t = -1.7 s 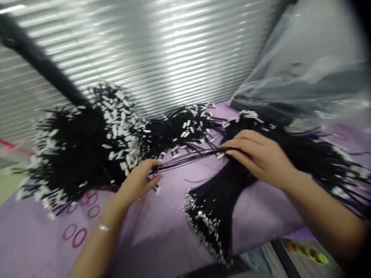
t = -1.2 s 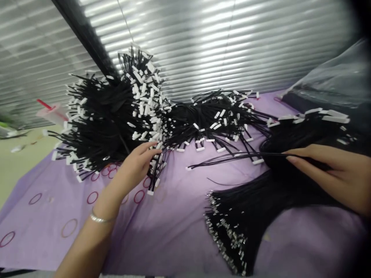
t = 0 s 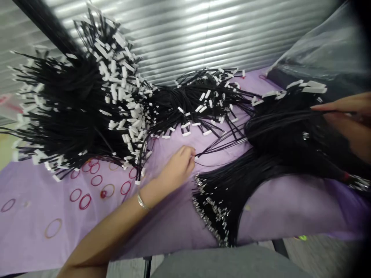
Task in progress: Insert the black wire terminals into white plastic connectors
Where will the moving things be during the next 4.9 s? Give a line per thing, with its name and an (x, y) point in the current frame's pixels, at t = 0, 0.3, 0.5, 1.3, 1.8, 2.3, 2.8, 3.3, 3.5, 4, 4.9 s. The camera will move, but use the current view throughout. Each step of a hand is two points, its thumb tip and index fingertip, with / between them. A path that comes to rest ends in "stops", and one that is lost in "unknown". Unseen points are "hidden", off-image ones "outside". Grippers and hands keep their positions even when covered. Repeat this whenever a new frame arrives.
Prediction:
white connector with attached black wires: (193, 157) (188, 154) (185, 147) (200, 155) (198, 160) (200, 162) stops
black wire with metal terminal: (217, 164) (217, 164) (217, 166) (213, 172) (211, 167) (210, 161) (209, 161) (208, 163) (208, 164) (208, 165) hidden
left hand: (194, 159)/(197, 159) (189, 147)/(189, 150) (190, 147)/(187, 144) (205, 159)/(203, 157) (203, 162)/(202, 160) (203, 162)/(205, 161) (203, 162)/(204, 161) (204, 164)/(205, 162) (205, 166)/(206, 164) stops

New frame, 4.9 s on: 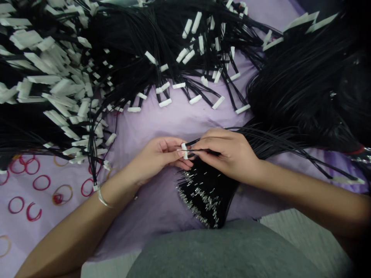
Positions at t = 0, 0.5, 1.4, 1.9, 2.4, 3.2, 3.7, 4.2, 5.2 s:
black wire with metal terminal: hidden hidden hidden hidden hidden (207, 144) (199, 145) (198, 147) (194, 147)
right hand: (196, 152)/(192, 153) (193, 154)/(195, 153) (198, 150)/(198, 155) (200, 147)/(198, 152) (194, 151)/(193, 154) (211, 151)/(204, 153) (206, 146)/(202, 152) (204, 149)/(201, 152) (199, 150)/(199, 152)

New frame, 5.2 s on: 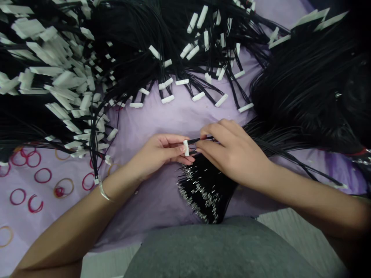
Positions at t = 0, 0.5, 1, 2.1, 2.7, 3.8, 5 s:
white connector with attached black wires: (186, 148) (183, 140) (184, 141) (184, 141) (184, 143) stops
black wire with metal terminal: hidden hidden (207, 140) (203, 136) (196, 140) stops
left hand: (193, 149)/(197, 145) (187, 141)/(190, 136) (188, 141)/(190, 134) (188, 142)/(191, 135) (189, 144)/(193, 137) (189, 144)/(194, 139) (190, 147)/(194, 142)
right hand: (202, 147)/(201, 149) (200, 150)/(196, 148) (211, 147)/(206, 145) (206, 137)/(208, 140) (200, 139)/(198, 141) (202, 141)/(198, 144) (200, 145)/(195, 143)

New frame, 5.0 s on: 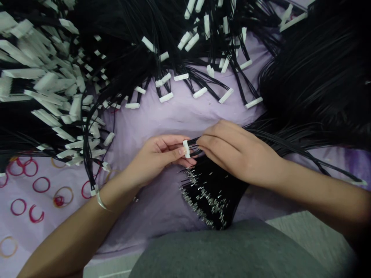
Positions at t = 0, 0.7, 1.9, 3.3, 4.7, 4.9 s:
white connector with attached black wires: (187, 149) (187, 151) (183, 145) (186, 147) (183, 141) (182, 143)
left hand: (192, 151)/(197, 145) (193, 153)/(195, 148) (190, 146)/(193, 139) (190, 149)/(195, 141) (186, 145)/(190, 137) (185, 147)/(191, 137)
right hand: (204, 150)/(198, 146) (203, 151)/(196, 148) (205, 158)/(201, 155) (206, 148)/(205, 155) (214, 151)/(212, 147) (231, 154)/(228, 151)

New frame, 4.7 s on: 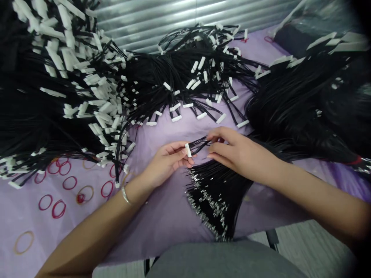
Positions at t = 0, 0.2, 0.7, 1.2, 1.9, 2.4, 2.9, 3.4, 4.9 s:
white connector with attached black wires: (188, 150) (188, 150) (187, 160) (190, 158) (190, 158) (191, 160) (191, 160) (191, 160) (188, 159)
black wire with metal terminal: hidden hidden hidden (206, 168) (204, 165) (206, 163) (203, 161) (202, 160) hidden
left hand: (191, 153)/(194, 147) (191, 152)/(195, 146) (194, 162)/(193, 158) (194, 158)/(195, 153) (195, 162)/(196, 156) (195, 162)/(197, 155) (194, 162)/(197, 155) (194, 162)/(198, 155) (192, 160)/(194, 154)
right hand: (212, 157)/(211, 156) (225, 159)/(223, 157) (206, 178)/(209, 176) (209, 172)/(209, 174) (207, 166)/(205, 169) (209, 164)/(210, 169) (209, 162)/(209, 168) (208, 160)/(208, 164) (207, 172)/(202, 173)

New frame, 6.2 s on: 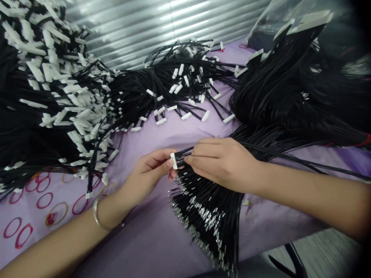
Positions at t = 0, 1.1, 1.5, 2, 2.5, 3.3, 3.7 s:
white connector with attached black wires: (174, 161) (175, 132) (175, 144) (172, 159) stops
black wire with metal terminal: hidden hidden (195, 179) (188, 163) (182, 154) (186, 157) (185, 158)
left hand: (176, 162)/(181, 155) (178, 139)/(187, 125) (182, 144)/(181, 154) (177, 157)/(180, 161) (173, 157)/(177, 161) (175, 160)/(179, 164) (175, 161)/(180, 163)
right hand: (189, 165)/(191, 167) (189, 173)/(188, 170) (201, 186)/(202, 188) (190, 165)/(189, 169) (183, 157)/(185, 162) (191, 158)/(192, 165) (188, 159)/(190, 165)

